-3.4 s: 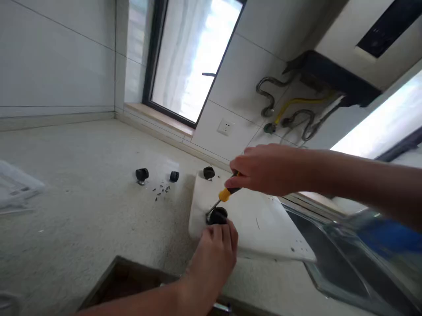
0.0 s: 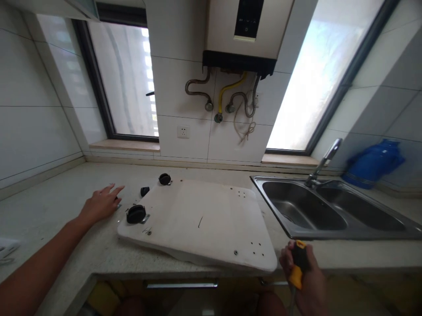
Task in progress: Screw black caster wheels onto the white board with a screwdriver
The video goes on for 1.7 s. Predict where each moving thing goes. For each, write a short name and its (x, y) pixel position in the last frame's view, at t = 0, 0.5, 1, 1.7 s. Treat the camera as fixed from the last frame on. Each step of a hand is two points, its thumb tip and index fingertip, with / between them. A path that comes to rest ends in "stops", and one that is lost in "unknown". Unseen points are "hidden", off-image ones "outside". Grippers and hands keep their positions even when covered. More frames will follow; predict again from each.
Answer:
yellow and black screwdriver: (295, 277) (304, 265) (280, 227) (263, 199)
black caster wheel: (113, 198) (112, 193) (230, 184) (237, 189)
left hand: (118, 191)/(121, 188) (120, 184)/(113, 190) (236, 187)/(234, 181) (239, 194)/(244, 188)
right hand: (306, 243)/(292, 249) (318, 232)/(300, 237) unknown

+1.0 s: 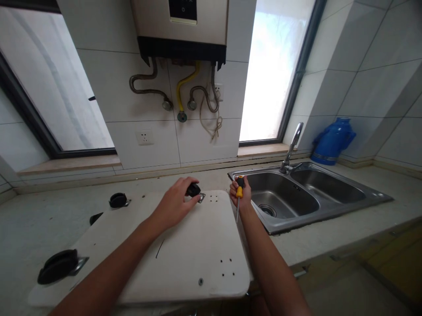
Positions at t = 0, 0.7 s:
yellow and black screwdriver: (255, 225) (239, 195)
black caster wheel: (194, 190) (209, 192)
left hand: (199, 193)/(198, 185) (209, 198)/(215, 190)

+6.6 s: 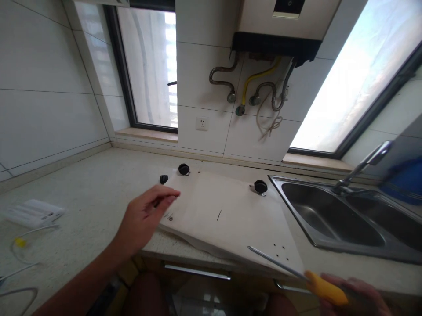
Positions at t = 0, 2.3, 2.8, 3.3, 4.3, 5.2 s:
yellow and black screwdriver: hidden hidden (309, 162) (289, 166) (285, 169) (285, 170)
small black screw: (179, 193) hidden (284, 188) (277, 186) (278, 184) (280, 183)
left hand: (171, 197)/(177, 195) (266, 196)/(264, 181) (264, 194)/(264, 186) stops

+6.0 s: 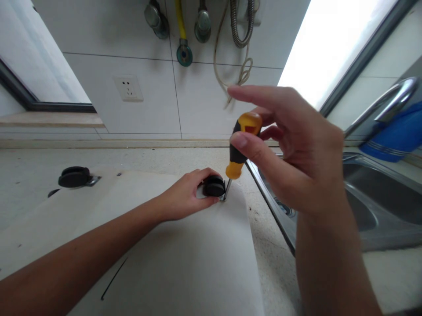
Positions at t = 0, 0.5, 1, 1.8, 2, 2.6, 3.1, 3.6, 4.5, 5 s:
yellow and black screwdriver: (235, 165) (238, 167) (234, 168) (243, 173) (238, 171) (242, 173) (239, 173) (241, 168) (235, 169) (245, 178)
right hand: (242, 135)/(229, 98) (244, 134)/(228, 102) (240, 140)/(230, 107) (231, 143)/(226, 121) (238, 146)/(220, 119) (226, 157)/(232, 129) (234, 155)/(227, 130) (246, 142)/(229, 105) (236, 146)/(228, 117) (230, 155)/(231, 132)

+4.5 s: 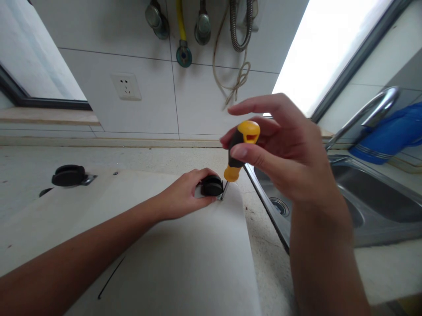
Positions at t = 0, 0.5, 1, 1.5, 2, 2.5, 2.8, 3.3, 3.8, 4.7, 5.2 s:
yellow and black screwdriver: (233, 168) (243, 176) (238, 171) (236, 172) (239, 174) (242, 174) (241, 172) (245, 174) (243, 171) (246, 169) (284, 171)
right hand: (235, 146)/(228, 118) (229, 154)/(230, 132) (227, 151)/(231, 137) (225, 162)/(224, 138) (239, 170)/(224, 131) (238, 181)/(227, 144) (233, 179)/(226, 145) (237, 179)/(226, 147) (237, 183)/(224, 153) (235, 167)/(239, 137) (290, 150)/(320, 107)

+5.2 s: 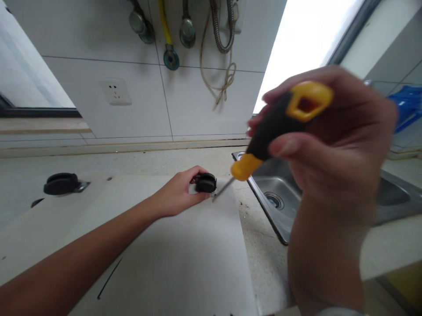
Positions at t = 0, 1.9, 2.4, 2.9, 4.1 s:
left hand: (210, 195)/(210, 180) outside/(3, 245) outside unknown

